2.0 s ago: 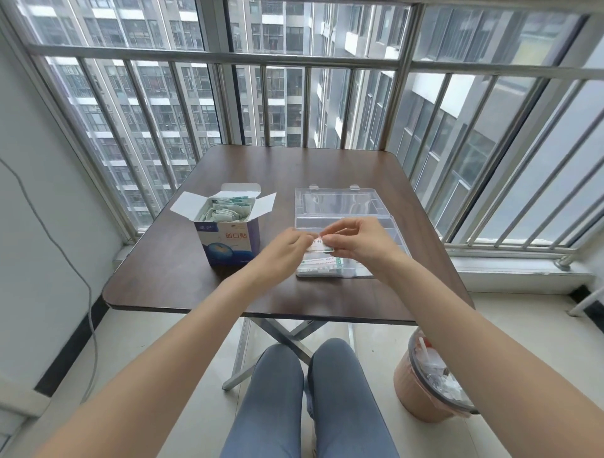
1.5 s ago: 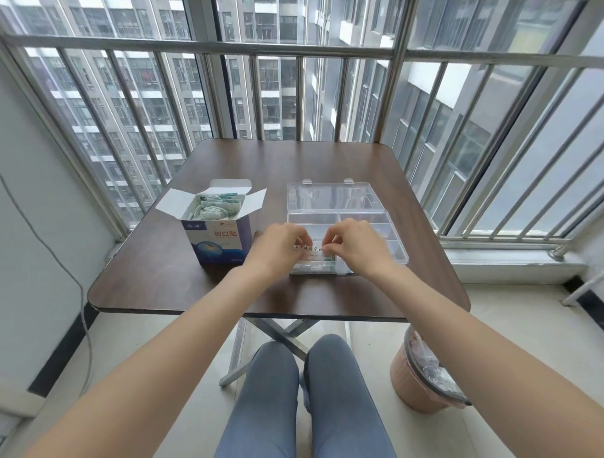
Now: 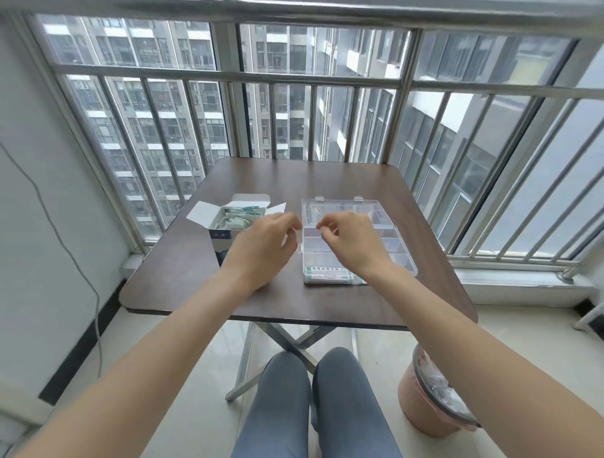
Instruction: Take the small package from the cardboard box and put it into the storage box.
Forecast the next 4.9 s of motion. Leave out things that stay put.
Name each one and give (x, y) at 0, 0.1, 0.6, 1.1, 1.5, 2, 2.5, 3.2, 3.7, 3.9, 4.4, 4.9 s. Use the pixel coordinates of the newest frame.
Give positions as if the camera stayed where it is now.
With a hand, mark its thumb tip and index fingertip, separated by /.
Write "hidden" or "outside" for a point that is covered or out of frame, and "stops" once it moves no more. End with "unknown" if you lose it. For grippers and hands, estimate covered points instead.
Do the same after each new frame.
small bunch of wrapped bandages: hidden hidden hidden (244, 213) (251, 209) (275, 187) (329, 219) (336, 224) (341, 227) (341, 227) (353, 227) (337, 227)
wrapped adhesive bandage: hidden hidden hidden hidden hidden hidden hidden (384, 261) (377, 269) (375, 271) (385, 274) (385, 274)
wrapped adhesive bandage: hidden hidden hidden hidden hidden hidden hidden hidden hidden hidden (366, 236) (386, 262)
left hand: (290, 230)/(298, 225) (255, 223)/(264, 213) (245, 224)/(236, 208) (244, 226)/(236, 202) (244, 225)/(238, 203) (266, 177)/(268, 169) (328, 228)/(330, 223) (333, 232)/(335, 230) (337, 234)/(339, 231) (340, 236)/(341, 234) (359, 237)/(361, 235) (334, 227)/(340, 230)
right hand: (325, 224)/(316, 227) (305, 213)/(295, 213) (259, 206)/(259, 206) (251, 208)/(249, 204) (256, 195)/(255, 196) (287, 179)/(288, 176) (346, 218)/(349, 205) (401, 251)/(397, 248) (397, 257)/(388, 255) (376, 248)/(399, 270) (376, 228)/(377, 231) (399, 256)/(397, 254)

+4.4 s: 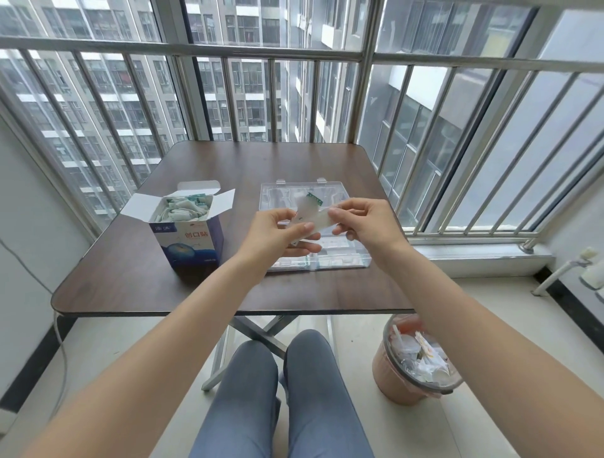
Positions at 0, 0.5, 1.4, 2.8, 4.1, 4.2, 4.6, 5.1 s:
small bunch of wrapped bandages: (304, 212) (289, 212) (288, 245) (289, 260) stops
wrapped adhesive bandage: (318, 221) (344, 246) (332, 254) hidden hidden hidden hidden hidden
left hand: (311, 223)/(313, 220) (286, 213)/(294, 215) (288, 240)/(289, 239) (278, 244)/(281, 243) (188, 228)/(182, 206) (188, 228)/(183, 208) (184, 234)/(179, 210) (184, 235)/(184, 197)
right hand: (329, 212)/(329, 215) (357, 239)/(356, 237) (326, 226)/(331, 243) (314, 242)/(313, 251) (208, 193)/(204, 197) (207, 197)/(207, 201) (209, 200)/(210, 204) (205, 192)/(208, 196)

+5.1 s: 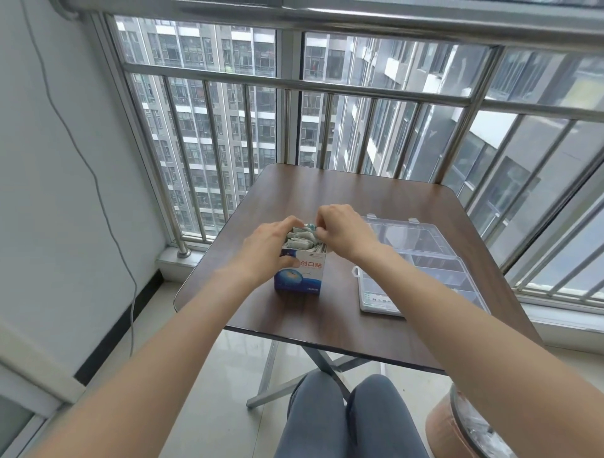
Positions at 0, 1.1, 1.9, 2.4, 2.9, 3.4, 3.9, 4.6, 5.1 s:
thick bunch of wrapped bandages: (311, 232) (306, 222) (376, 253) (414, 272) (407, 270) (397, 254) (415, 255) (426, 258) (409, 255)
wrapped adhesive bandage: hidden hidden hidden hidden hidden (453, 295) (468, 293) (449, 306) (446, 306)
left hand: (297, 263)/(302, 226) (297, 261)/(288, 206) (394, 267)/(380, 258) (413, 261)/(423, 287) (418, 282)/(419, 276) (401, 267)/(402, 260) (406, 264)/(412, 259) (417, 268)/(424, 268) (414, 267)/(420, 264)
right hand: (322, 224)/(322, 228) (316, 210)/(314, 210) (393, 246)/(400, 243) (439, 275)/(442, 260) (440, 293)/(443, 276) (475, 291)/(473, 278) (492, 292)/(492, 286) (473, 300)/(468, 295) (453, 290)/(462, 313)

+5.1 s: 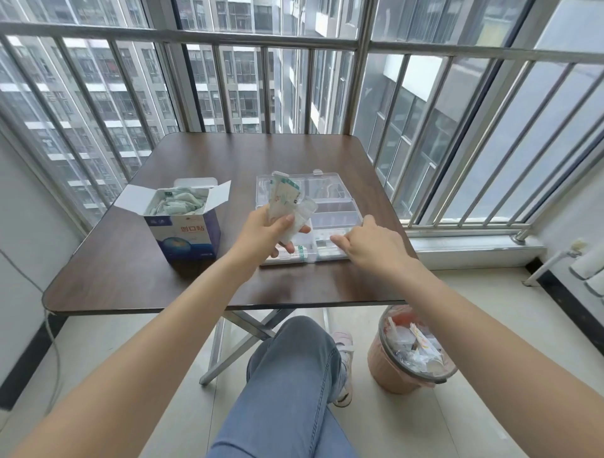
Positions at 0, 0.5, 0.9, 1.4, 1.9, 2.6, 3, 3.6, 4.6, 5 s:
thick bunch of wrapped bandages: (285, 203) (269, 199) (247, 198) (246, 200) (250, 201) (243, 199) (247, 202) (279, 215) (288, 214) (276, 207)
wrapped adhesive bandage: hidden (295, 227) (281, 238) (271, 252) (278, 252) hidden hidden hidden hidden hidden
wrapped adhesive bandage: hidden hidden hidden hidden (254, 219) (270, 245) (274, 252) (274, 252) hidden hidden
left hand: (291, 214)/(297, 211) (281, 215)/(282, 210) (252, 210)/(254, 209) (254, 211)/(257, 211) (256, 210)/(266, 212) (247, 207)/(254, 214) (255, 211)/(258, 216) (278, 210)/(289, 220) (296, 220)/(296, 215) (287, 218)/(290, 213)
right hand: (334, 230)/(349, 250) (311, 214)/(311, 215) (300, 237)/(294, 232) (279, 238)/(294, 251) (281, 216)/(282, 214) (292, 231)/(291, 232) (273, 235)/(282, 251) (300, 217)/(301, 210) (309, 216)/(323, 213) (311, 221)/(315, 217)

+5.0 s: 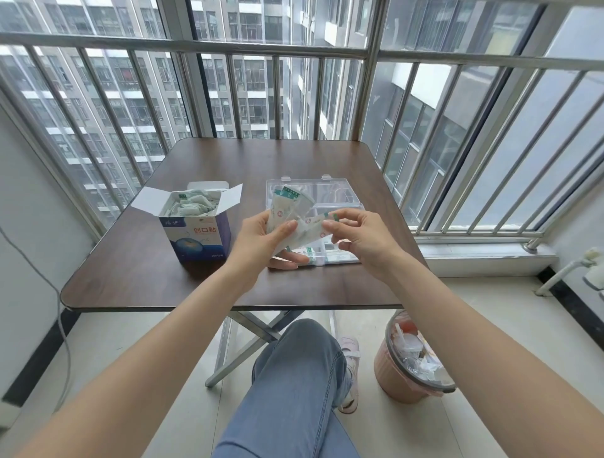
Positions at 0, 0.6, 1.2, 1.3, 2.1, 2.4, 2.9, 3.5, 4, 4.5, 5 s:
thick bunch of wrapped bandages: (287, 211) (307, 209) (300, 204) (301, 204) (290, 211) (307, 232) (310, 233) (302, 229) (296, 217) (305, 217) (334, 217)
wrapped adhesive bandage: (308, 233) (331, 237) (347, 248) (344, 250) (344, 253) (344, 253) (344, 253) (344, 253) (344, 253) hidden hidden
wrapped adhesive bandage: hidden hidden hidden hidden hidden hidden hidden (321, 225) (346, 231) (344, 250) (341, 251)
left hand: (297, 222)/(300, 216) (313, 222)/(314, 217) (302, 214)/(303, 208) (304, 215)/(304, 209) (298, 220)/(299, 216) (309, 244)/(310, 241) (311, 244)/(312, 241) (308, 235)/(312, 233) (298, 222)/(302, 221) (306, 225)/(309, 222) (330, 221)/(333, 224)
right hand: (320, 224)/(325, 221) (343, 230)/(343, 229) (355, 241)/(358, 238) (355, 241)/(358, 239) (335, 222)/(345, 243) (301, 221)/(299, 212) (322, 218)/(319, 211) (334, 217)/(338, 212) (362, 232)/(368, 221) (366, 239)/(358, 239) (354, 237)/(357, 245)

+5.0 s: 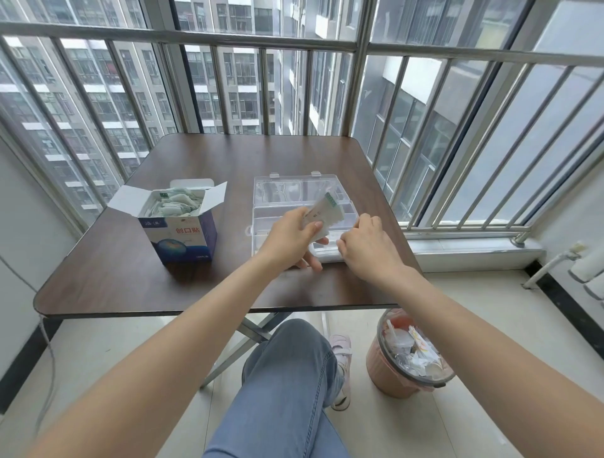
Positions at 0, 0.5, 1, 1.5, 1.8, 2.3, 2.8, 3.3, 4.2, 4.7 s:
thick bunch of wrapped bandages: (322, 215) (329, 218) (320, 209) (279, 214) (263, 219) (257, 217) (243, 211) (245, 215) (259, 213) (261, 217)
wrapped adhesive bandage: (329, 250) (346, 250) (332, 251) (332, 251) hidden hidden hidden hidden hidden hidden
wrapped adhesive bandage: hidden hidden hidden (289, 234) (269, 239) (271, 227) (289, 237) (271, 254) (280, 255) (280, 255)
left hand: (318, 220)/(321, 222) (324, 222)/(323, 229) (317, 213)/(319, 216) (291, 223)/(289, 219) (272, 220)/(272, 226) (252, 218)/(257, 225) (237, 214)/(243, 215) (242, 217)/(248, 219) (253, 215)/(264, 224) (264, 225)/(264, 227)
right hand: (343, 236)/(347, 243) (370, 239)/(369, 250) (369, 234)/(365, 239) (300, 224)/(301, 229) (273, 236)/(266, 234) (293, 199)/(285, 213) (302, 240)/(296, 232) (279, 243)/(276, 245) (279, 225)/(284, 227) (278, 224)/(289, 225)

